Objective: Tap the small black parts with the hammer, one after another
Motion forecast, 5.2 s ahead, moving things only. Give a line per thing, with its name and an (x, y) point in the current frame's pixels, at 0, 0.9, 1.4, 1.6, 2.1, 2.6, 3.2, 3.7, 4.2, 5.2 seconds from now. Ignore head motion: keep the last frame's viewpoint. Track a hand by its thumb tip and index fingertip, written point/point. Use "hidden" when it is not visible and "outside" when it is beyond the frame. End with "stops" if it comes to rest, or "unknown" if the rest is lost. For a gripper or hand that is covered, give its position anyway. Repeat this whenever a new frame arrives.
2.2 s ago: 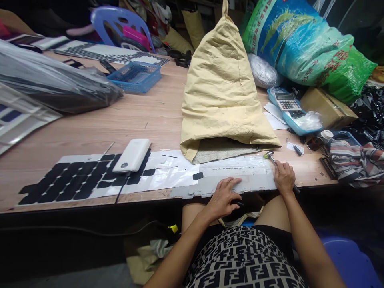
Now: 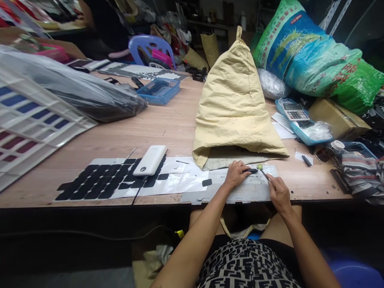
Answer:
small hammer with yellow tip: (268, 179) (294, 171) (292, 171) (293, 172) (293, 173) (292, 173) (263, 179) (266, 179) (290, 173) (289, 172)
small black part: (251, 170) (246, 213) hidden hidden hidden hidden hidden hidden hidden hidden
small black part: hidden hidden hidden hidden (241, 166) (252, 172) (249, 169) (249, 170) (251, 173) hidden
left hand: (250, 171)/(251, 169) (244, 218)/(248, 213) (243, 156)/(242, 154) (242, 146)/(238, 148) (240, 166)/(241, 164) (251, 175)/(251, 171) (249, 172)/(251, 169) (249, 173)/(251, 169) (251, 175)/(251, 172) (244, 151)/(242, 152)
right hand: (272, 181)/(267, 174) (295, 176)/(295, 170) (294, 175)/(295, 170) (294, 176)/(294, 171) (294, 176)/(294, 171) (290, 175)/(288, 170) (264, 181)/(259, 173) (268, 180)/(263, 173) (292, 176)/(290, 170) (291, 175)/(290, 171)

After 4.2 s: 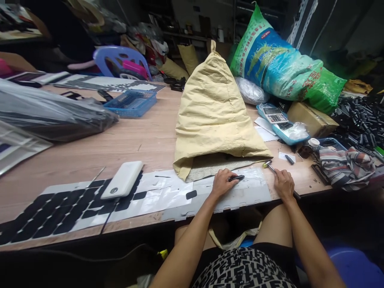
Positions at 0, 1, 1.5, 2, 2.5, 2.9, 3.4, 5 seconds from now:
small hammer with yellow tip: (275, 172) (274, 172) (274, 172) (273, 173) (245, 183) (249, 182) (274, 171) (273, 171)
small black part: hidden hidden (227, 170) (235, 176) (232, 176) (235, 176) (236, 179) hidden
left hand: (237, 180)/(238, 177) (228, 156)/(227, 157) (229, 172)/(228, 169) (236, 179)/(235, 175) stops
right hand: (277, 175)/(275, 170) (276, 174)/(275, 170) (276, 174)/(275, 170) (272, 175)/(270, 170) (247, 185)/(241, 177) (251, 184)/(246, 177) (277, 175)/(274, 169) (275, 174)/(274, 169)

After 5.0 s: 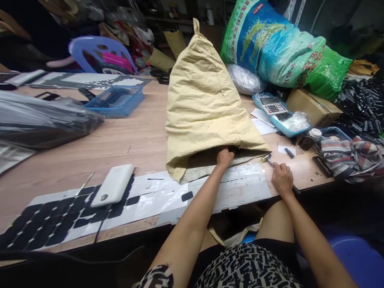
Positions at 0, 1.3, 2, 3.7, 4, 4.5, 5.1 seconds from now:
small hammer with yellow tip: (274, 166) (241, 177) (266, 168) (272, 167) (271, 166) (271, 166) (241, 180)
right hand: (276, 170)/(275, 164) (245, 180)/(239, 172) (267, 172)/(265, 166) (274, 170)/(272, 164) (273, 170)/(272, 164) (273, 169)/(272, 164) (244, 183)/(239, 175)

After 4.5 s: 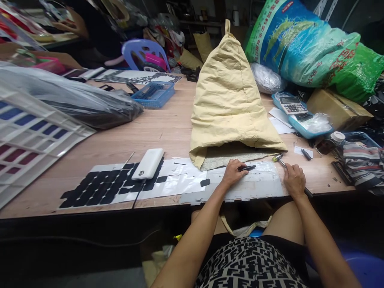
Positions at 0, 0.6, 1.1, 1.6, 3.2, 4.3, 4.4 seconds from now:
small hammer with yellow tip: (285, 166) (255, 176) (266, 175) (287, 166) (286, 167) (259, 175) (257, 175)
left hand: (248, 171)/(247, 167) (248, 171)/(248, 169) (248, 171)/(249, 168) (248, 175)/(249, 171) (245, 155)/(243, 154) (248, 170)/(248, 167) (248, 170)/(248, 168)
right hand: (287, 170)/(286, 165) (258, 178)/(253, 170) (267, 176)/(263, 170) (287, 169)/(286, 163) (288, 170)/(286, 164) (261, 177)/(257, 170) (259, 178)/(254, 170)

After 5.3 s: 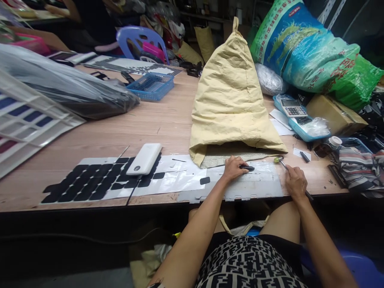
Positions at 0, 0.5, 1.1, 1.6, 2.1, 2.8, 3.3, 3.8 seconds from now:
small hammer with yellow tip: (286, 169) (288, 168) (288, 167) (287, 168) (287, 169) (285, 170) (261, 178) (263, 178)
small black part: (247, 167) (247, 192) (244, 198) hidden hidden hidden hidden hidden
left hand: (249, 170)/(249, 168) (246, 198)/(249, 192) (248, 200)/(249, 197) unknown
right hand: (288, 171)/(286, 166) (289, 171)/(288, 165) (289, 171)/(288, 165) (289, 171)/(288, 166) (289, 171)/(288, 166) (286, 173)/(284, 167) (262, 180)/(256, 171) (266, 180)/(260, 173)

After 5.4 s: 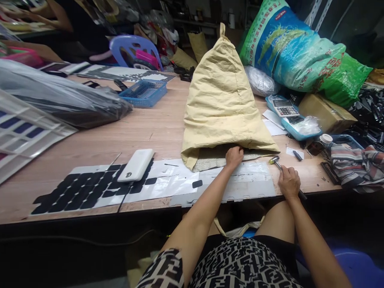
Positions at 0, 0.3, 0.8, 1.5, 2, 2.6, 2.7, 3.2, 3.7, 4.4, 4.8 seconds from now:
small hammer with yellow tip: (281, 169) (281, 169) (281, 169) (251, 177) (254, 180) (282, 166) (282, 167) (282, 167) (281, 168) (282, 167) (259, 174)
small black part: hidden hidden (240, 170) (240, 169) (239, 171) (240, 175) (239, 183) hidden hidden hidden hidden
left hand: (242, 150)/(242, 151) (248, 148)/(246, 149) (241, 173)/(241, 170) (242, 174)/(241, 171) (241, 173)/(242, 170) (242, 179)/(242, 175) (240, 188)/(242, 184) (243, 197)/(243, 193) (253, 150)/(251, 152) (242, 174)/(242, 168) (242, 172)/(241, 169)
right hand: (282, 172)/(281, 166) (282, 172)/(282, 167) (282, 172)/(282, 167) (252, 180)/(247, 171) (256, 181)/(250, 173) (284, 170)/(282, 164) (283, 170)/(282, 164) (283, 170)/(282, 165) (283, 172)/(282, 166) (283, 170)/(283, 166) (262, 175)/(258, 170)

